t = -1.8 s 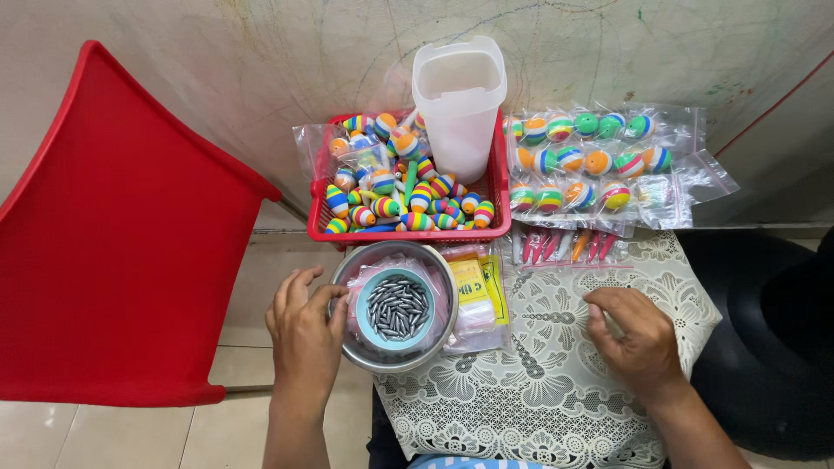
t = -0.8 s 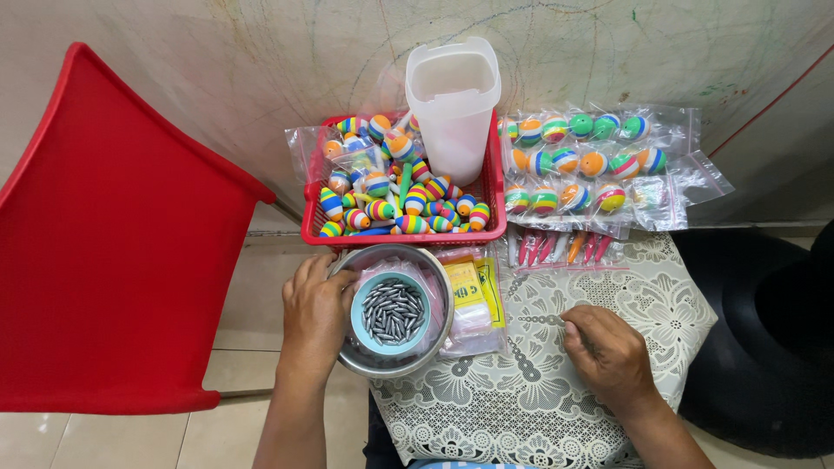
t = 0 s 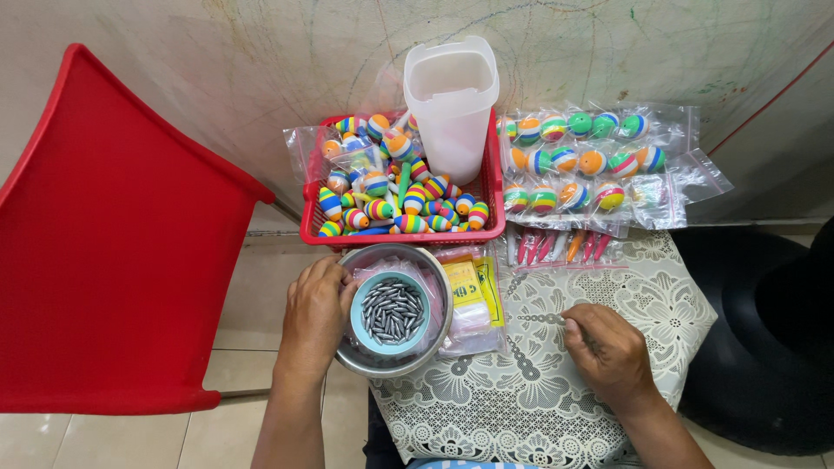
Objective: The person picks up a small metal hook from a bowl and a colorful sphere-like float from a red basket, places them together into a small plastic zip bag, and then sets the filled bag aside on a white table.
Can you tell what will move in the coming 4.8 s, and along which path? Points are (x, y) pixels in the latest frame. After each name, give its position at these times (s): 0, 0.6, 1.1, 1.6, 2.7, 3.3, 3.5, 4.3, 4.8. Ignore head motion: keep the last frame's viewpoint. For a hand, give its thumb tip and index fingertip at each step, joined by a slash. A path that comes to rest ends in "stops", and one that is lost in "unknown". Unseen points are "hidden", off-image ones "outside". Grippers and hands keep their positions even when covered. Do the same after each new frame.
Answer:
small clear zip bag: (356, 276) (347, 271) (385, 293) (486, 398) (505, 363) (519, 379) (517, 375) (512, 369) (514, 360)
left hand: (356, 288)/(348, 286) (347, 269)/(341, 273) (377, 278)/(371, 281) (510, 375)/(500, 342) (486, 361)/(489, 357) (521, 386)/(515, 354) (525, 378)/(508, 355) (499, 365)/(487, 365) (475, 355)/(483, 339)
right hand: (569, 323)/(563, 320) (568, 323)/(563, 318) (572, 324)/(567, 316) (498, 380)/(502, 389) (529, 361)/(534, 376) (527, 452)/(562, 367) (515, 405)/(554, 364) (542, 398)/(542, 371) (546, 383)/(546, 364)

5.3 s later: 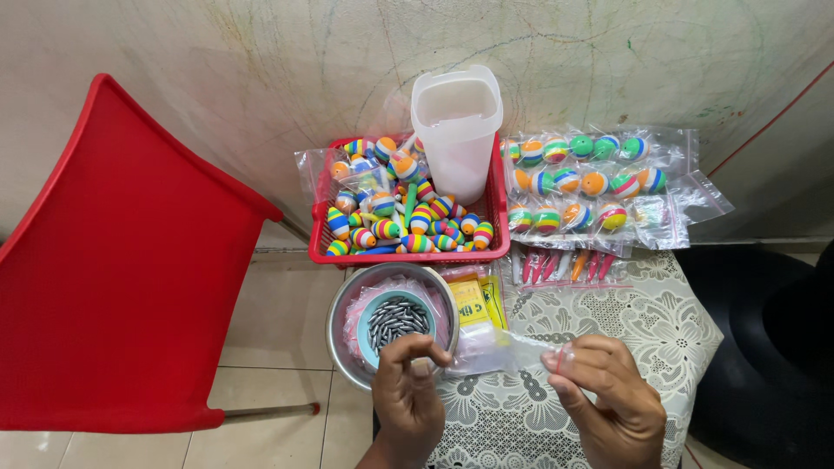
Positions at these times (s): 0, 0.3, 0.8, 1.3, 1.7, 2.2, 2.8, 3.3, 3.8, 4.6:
small clear zip bag: (519, 352) (490, 371) (479, 368) (412, 363) (344, 350) (375, 344) (415, 350) (421, 349) (425, 347) (412, 339)
green stick float: (410, 202) (410, 202) (410, 202) (410, 202) (410, 202) (410, 202) (410, 202) (409, 207) (408, 211) (444, 223)
left hand: (422, 365)/(431, 343) (500, 392)/(484, 338) (498, 389)/(479, 349) (436, 364)/(417, 330) (352, 352)/(354, 317) (387, 350)/(384, 319) (436, 358)/(428, 324) (443, 357)/(431, 322) (445, 357)/(434, 321) (438, 349)/(418, 312)
right hand: (550, 381)/(552, 367) (495, 394)/(494, 384) (477, 393)/(477, 390) (508, 361)/(496, 347) (506, 322)/(498, 317) (499, 301)/(494, 289) (443, 226)/(417, 211) (419, 211)/(410, 205) (426, 208)/(414, 200) (444, 237)/(429, 223)

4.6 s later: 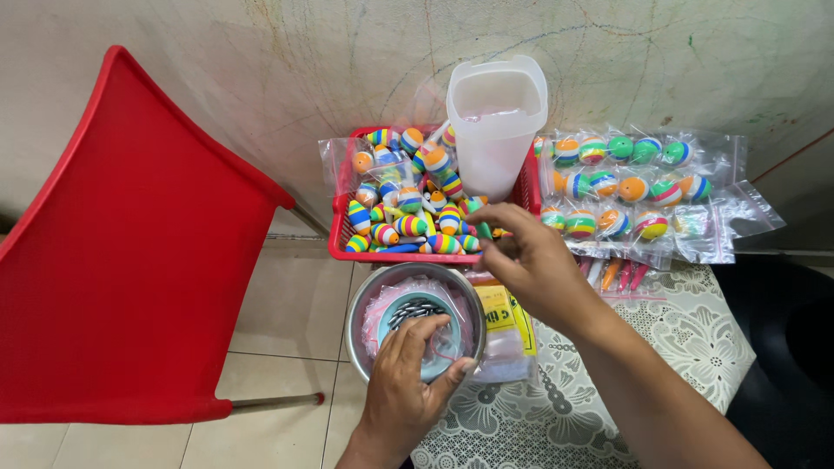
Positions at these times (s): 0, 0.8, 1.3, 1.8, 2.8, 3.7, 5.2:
small clear zip bag: (440, 349) (549, 396) (536, 383) (550, 388) (532, 397) (535, 413) (567, 402)
green stick float: (482, 228) (576, 415) (568, 407) (533, 391) (535, 418) (525, 433) (570, 397)
left hand: (469, 362)/(447, 319) (573, 412)/(556, 361) (545, 407)/(526, 352) (555, 404)/(546, 384) (549, 409)/(536, 379) (566, 432)/(561, 422) (582, 437)/(584, 433)
right hand: (479, 242)/(463, 226) (560, 417)/(563, 396) (568, 411)/(585, 392) (571, 425)/(561, 404) (573, 406)/(578, 403) (552, 426)/(553, 424) (585, 389)/(563, 373)

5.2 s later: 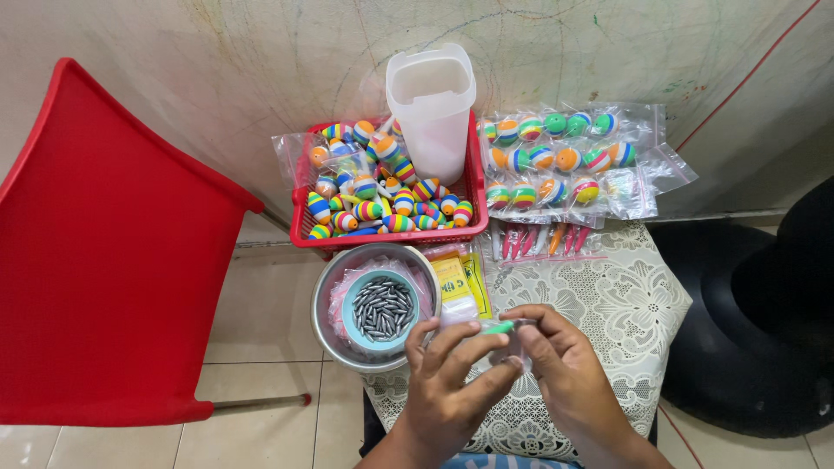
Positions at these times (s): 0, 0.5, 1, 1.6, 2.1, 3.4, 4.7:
small clear zip bag: (504, 343) (487, 348) (482, 351) (482, 346) (496, 365) (627, 240) (606, 238)
green stick float: (496, 330) (475, 346) hidden hidden (493, 366) (632, 232) (609, 231)
left hand: (515, 369)/(516, 364) (486, 346)/(474, 309) (496, 350)/(495, 336) (461, 336)/(460, 337) (516, 369)/(508, 354) (516, 367)/(507, 335) (619, 314)/(594, 273)
right hand: (521, 332)/(504, 321) (508, 339)/(512, 314) (499, 353)/(499, 351) (498, 365)/(497, 370) (504, 374)/(494, 370) (630, 262)/(626, 248) (619, 254)/(612, 251)

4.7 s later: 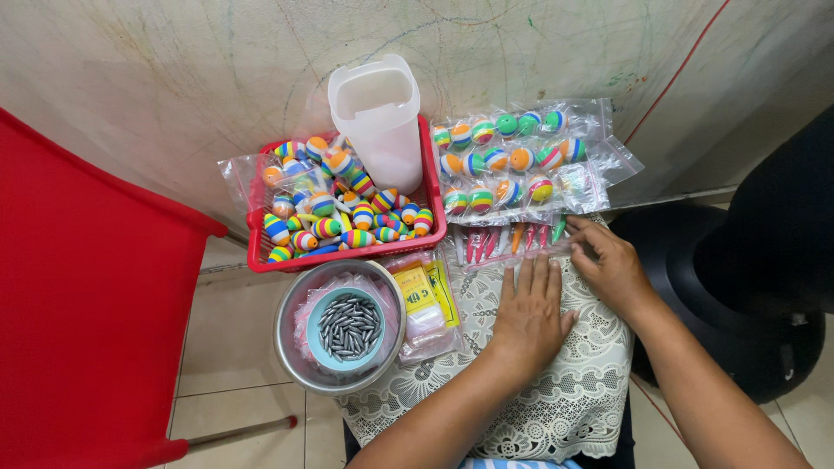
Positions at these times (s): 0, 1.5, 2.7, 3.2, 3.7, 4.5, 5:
small clear zip bag: (558, 236) (539, 244) (531, 242) stops
green stick float: (559, 229) (539, 241) (531, 238) stops
left hand: (578, 308)/(553, 270) (568, 305)/(527, 257) (558, 298)/(520, 247) (557, 330)/(531, 265) (534, 396)/(545, 401) (580, 393)/(577, 399) (457, 407)/(449, 426)
right hand: (576, 248)/(570, 246) (546, 253)/(535, 232) (534, 257)/(537, 228) (530, 263)/(539, 223) (528, 330)/(510, 305) (258, 428)/(297, 407) (346, 224)/(350, 218)

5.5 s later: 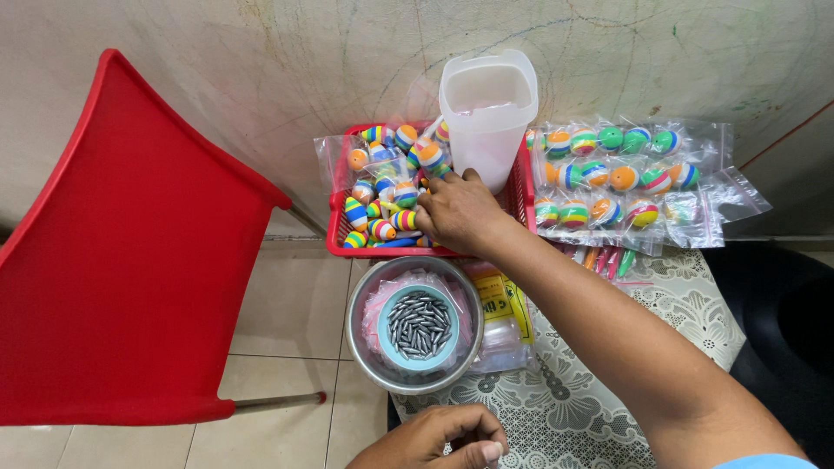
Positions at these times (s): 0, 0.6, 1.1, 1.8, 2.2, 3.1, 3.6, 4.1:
yellow stick float: hidden hidden hidden (395, 207) (379, 212) (427, 331) stops
left hand: (503, 445)/(497, 453) (497, 441)/(495, 441) (500, 444)/(500, 444) (384, 211)/(382, 199) (392, 208)/(381, 201) (416, 322)/(410, 316) (429, 317)/(427, 309) (459, 328)/(456, 323)
right hand: (418, 210)/(432, 211) (436, 192)/(425, 186) (432, 190)/(423, 189) (457, 245)/(460, 235) (552, 323)/(546, 311) (556, 342)/(551, 332) (613, 351)/(591, 351) (597, 374)/(580, 375)

